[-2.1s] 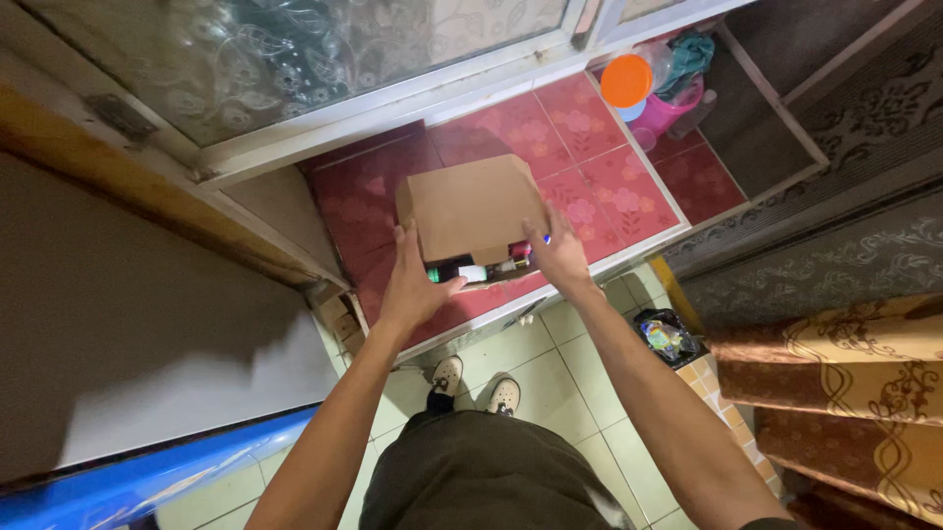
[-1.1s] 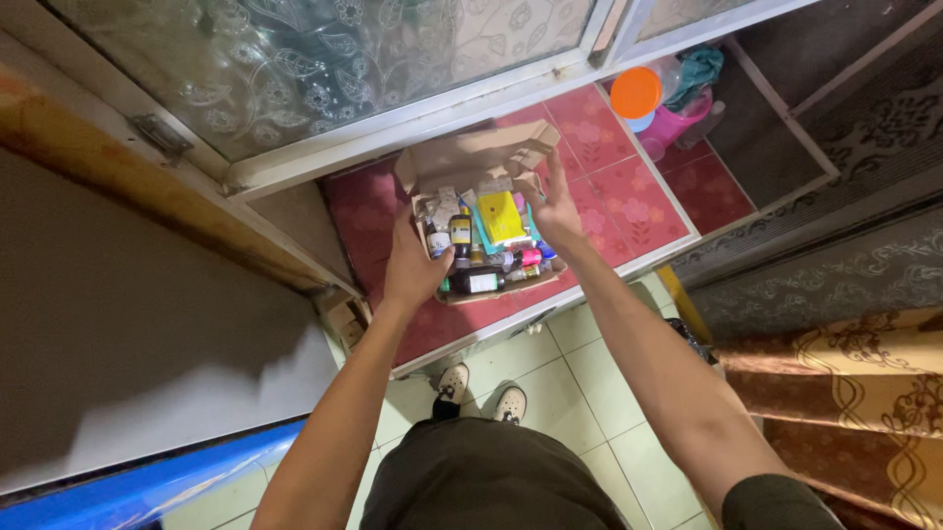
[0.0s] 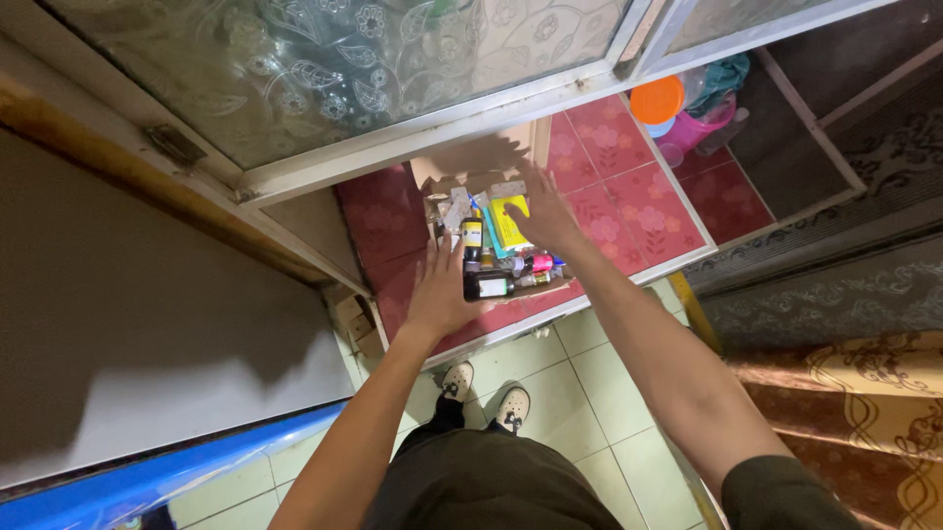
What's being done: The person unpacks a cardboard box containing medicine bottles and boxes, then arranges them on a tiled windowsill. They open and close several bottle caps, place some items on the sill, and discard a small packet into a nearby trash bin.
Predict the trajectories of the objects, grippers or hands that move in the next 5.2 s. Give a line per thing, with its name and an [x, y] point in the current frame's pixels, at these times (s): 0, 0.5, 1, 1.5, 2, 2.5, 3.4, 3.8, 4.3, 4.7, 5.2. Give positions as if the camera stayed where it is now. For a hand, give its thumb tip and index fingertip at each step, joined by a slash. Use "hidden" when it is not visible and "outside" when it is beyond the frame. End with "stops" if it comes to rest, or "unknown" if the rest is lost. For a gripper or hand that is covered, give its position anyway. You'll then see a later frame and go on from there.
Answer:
brown bottle with green cap: [488, 286] [488, 286] [488, 286] [488, 286] [488, 286] [475, 276] [505, 272] [586, 272] [639, 292] [627, 305] [607, 308]
left hand: [491, 307]/[457, 237] [478, 321]/[445, 251] [475, 300]/[451, 248] [474, 294]/[448, 242] [481, 300]/[453, 249] [472, 291]/[452, 255] [487, 294]/[473, 264] [564, 288]/[560, 259] [615, 313]/[595, 286] [599, 326]/[598, 274] [584, 331]/[580, 291]
right hand: [507, 206]/[525, 158] [521, 299]/[570, 214] [530, 293]/[583, 233] [524, 281]/[569, 221] [522, 310]/[548, 252] [496, 284]/[491, 256] [506, 296]/[520, 255] [573, 296]/[577, 272] [619, 321]/[621, 292] [618, 295]/[635, 291] [598, 312]/[609, 296]

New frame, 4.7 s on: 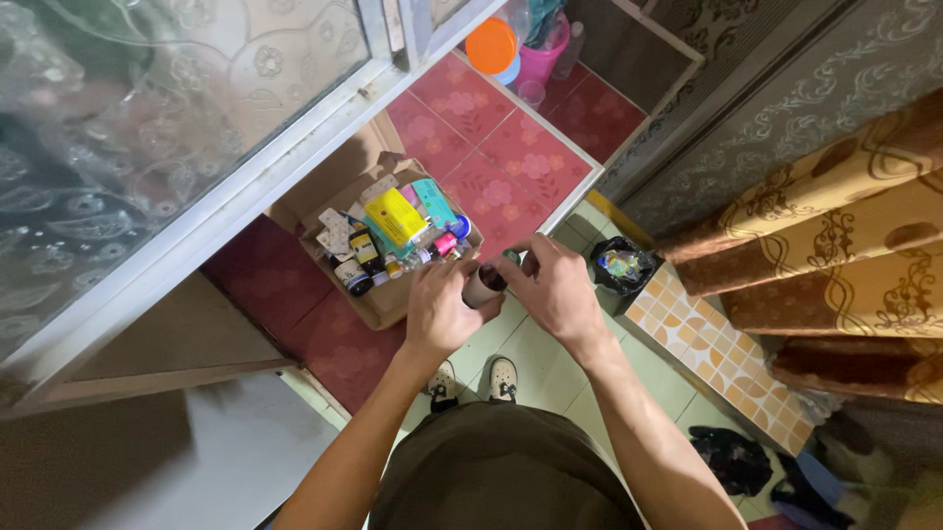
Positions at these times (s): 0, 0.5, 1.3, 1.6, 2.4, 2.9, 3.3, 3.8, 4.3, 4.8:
brown bottle with green cap: [486, 283] [470, 293] [473, 294] [473, 296] [461, 291] [458, 291] [463, 281] [481, 268] [475, 277] [464, 290]
left hand: [500, 297]/[478, 249] [487, 309]/[467, 272] [488, 309]/[471, 270] [485, 310]/[471, 270] [479, 308]/[464, 257] [474, 304]/[461, 254] [473, 297]/[461, 257] [489, 283]/[478, 242] [476, 293]/[467, 256] [468, 301]/[465, 253]
right hand: [499, 264]/[515, 252] [484, 290]/[488, 270] [492, 296]/[496, 270] [487, 294]/[508, 265] [481, 307]/[480, 267] [497, 303]/[471, 275] [520, 286]/[514, 258] [528, 288]/[530, 259] [521, 296]/[511, 259] [504, 299]/[488, 267]

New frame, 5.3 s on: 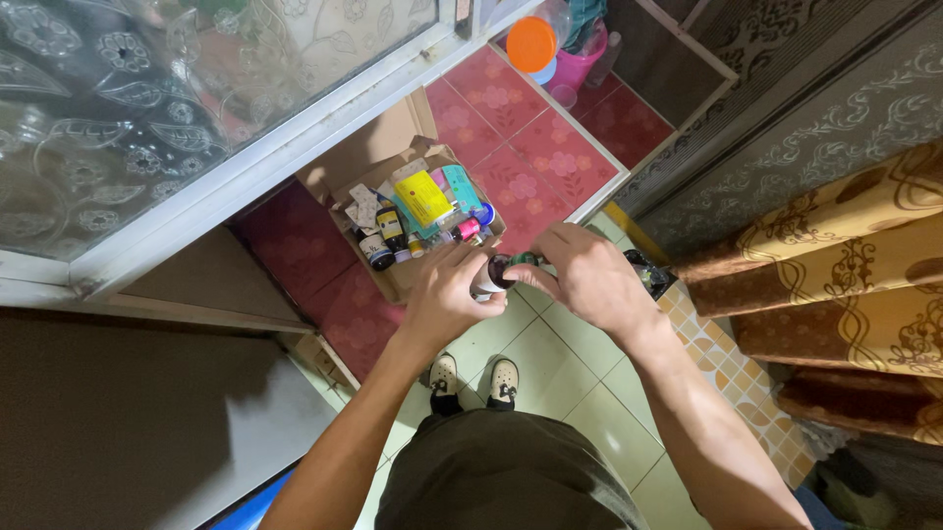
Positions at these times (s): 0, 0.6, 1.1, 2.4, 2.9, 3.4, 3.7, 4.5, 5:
brown bottle with green cap: [494, 274] [496, 272] [496, 272] [498, 247] [518, 235] [515, 207] [496, 167] [465, 134] [457, 135]
left hand: [497, 289]/[494, 245] [499, 290]/[496, 245] [497, 288]/[492, 247] [500, 271]/[494, 244] [511, 257]/[510, 228] [500, 235]/[488, 199] [470, 233]/[453, 187] [470, 225]/[452, 174] [469, 226]/[451, 179]
right hand: [511, 278]/[534, 254] [519, 276]/[531, 252] [512, 254]/[534, 239] [547, 254]/[548, 236] [512, 278]/[532, 230] [506, 235]/[528, 199] [483, 187]/[505, 154] [458, 154]/[471, 125] [451, 156]/[458, 117]

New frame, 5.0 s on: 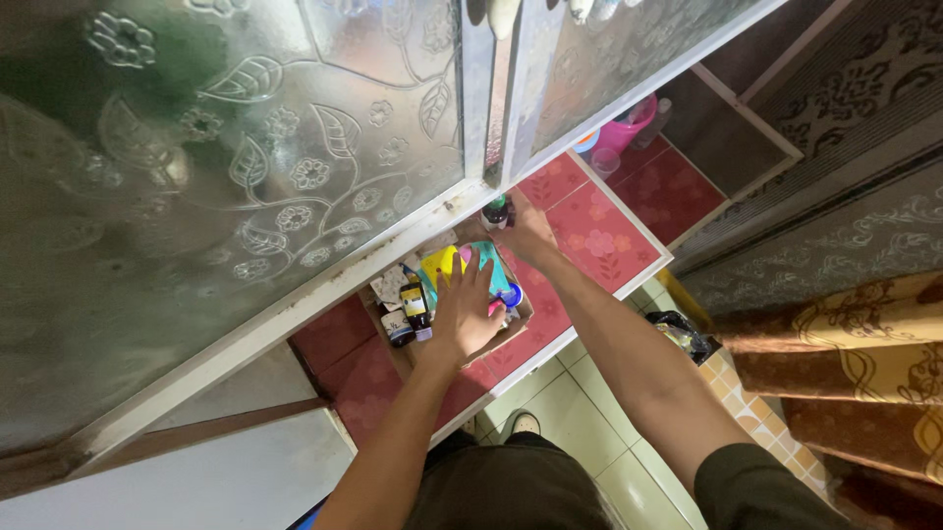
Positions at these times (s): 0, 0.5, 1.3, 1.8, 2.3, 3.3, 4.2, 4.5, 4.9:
brown bottle with white cap: [396, 327] [396, 327] [396, 327] [396, 327] [388, 320] [402, 355] [515, 367] [528, 391] [533, 397]
left hand: [503, 308]/[487, 259] [489, 314]/[474, 264] [407, 343]/[382, 294] [396, 363]/[375, 318] [391, 377]/[369, 333] [402, 356]/[383, 340] [530, 389]/[514, 358] [540, 402]/[526, 377] [547, 412]/[533, 380]
right hand: [488, 232]/[497, 195] [510, 238]/[520, 203] [509, 304]/[515, 283] [432, 355]/[434, 328] [391, 334]/[397, 310] [399, 355]/[424, 315] [545, 381]/[556, 353] [530, 381]/[557, 372] [547, 405]/[548, 380]

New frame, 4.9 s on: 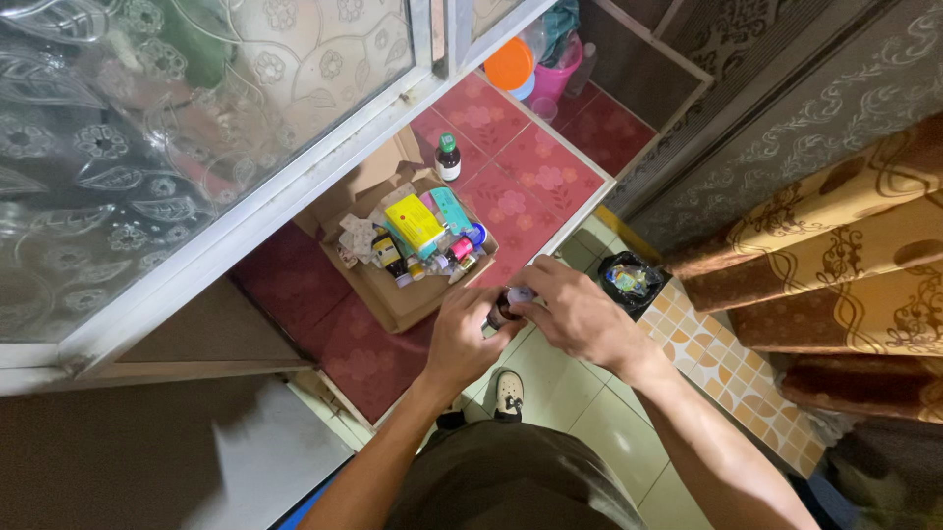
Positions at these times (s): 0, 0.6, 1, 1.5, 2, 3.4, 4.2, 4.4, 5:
brown bottle with white cap: [504, 309] [508, 308] [506, 307] [510, 305] [508, 300] [515, 280] [514, 293] stops
left hand: [519, 323]/[502, 295] [523, 324]/[507, 295] [519, 320]/[504, 291] [522, 323]/[507, 291] [518, 312]/[505, 285] [521, 293]/[511, 260] [521, 306]/[512, 270] stops
right hand: [516, 310]/[515, 288] [517, 306]/[518, 277] [517, 320]/[522, 273] [519, 325]/[519, 269] [541, 305]/[529, 277] [553, 290]/[543, 256] [539, 305]/[532, 271] stops

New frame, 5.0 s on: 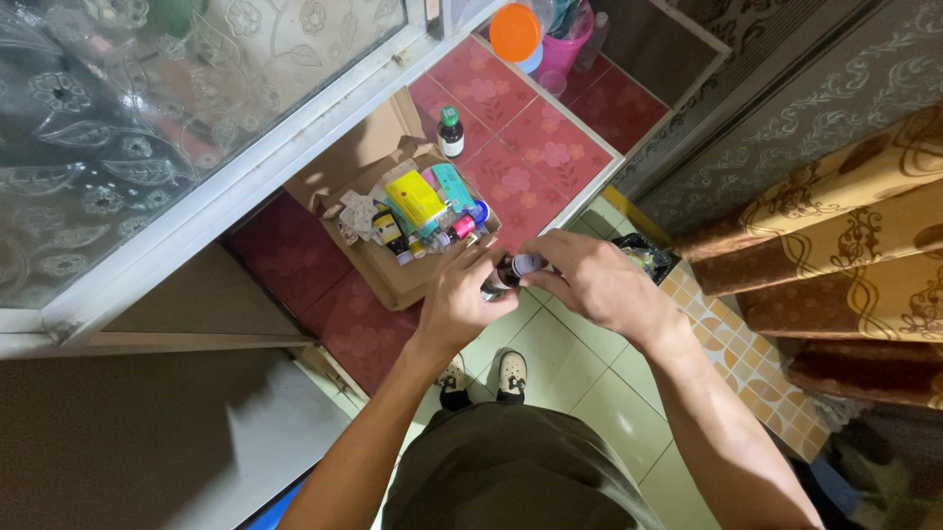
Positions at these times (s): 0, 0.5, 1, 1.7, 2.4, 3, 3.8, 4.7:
brown bottle with white cap: [505, 274] [507, 277] [513, 279] [511, 284] [516, 277] [513, 283] [497, 218] [513, 234]
left hand: [512, 287]/[504, 254] [515, 288]/[508, 253] [516, 295]/[511, 256] [516, 299]/[510, 259] [520, 290]/[514, 263] [522, 290]/[513, 260] [505, 231]/[508, 221] [523, 252]/[513, 234]
right hand: [526, 282]/[524, 251] [541, 289]/[523, 256] [532, 291]/[534, 253] [531, 296]/[527, 263] [542, 285]/[531, 248] [523, 273]/[554, 262] [547, 254]/[534, 225] [512, 273]/[542, 236]

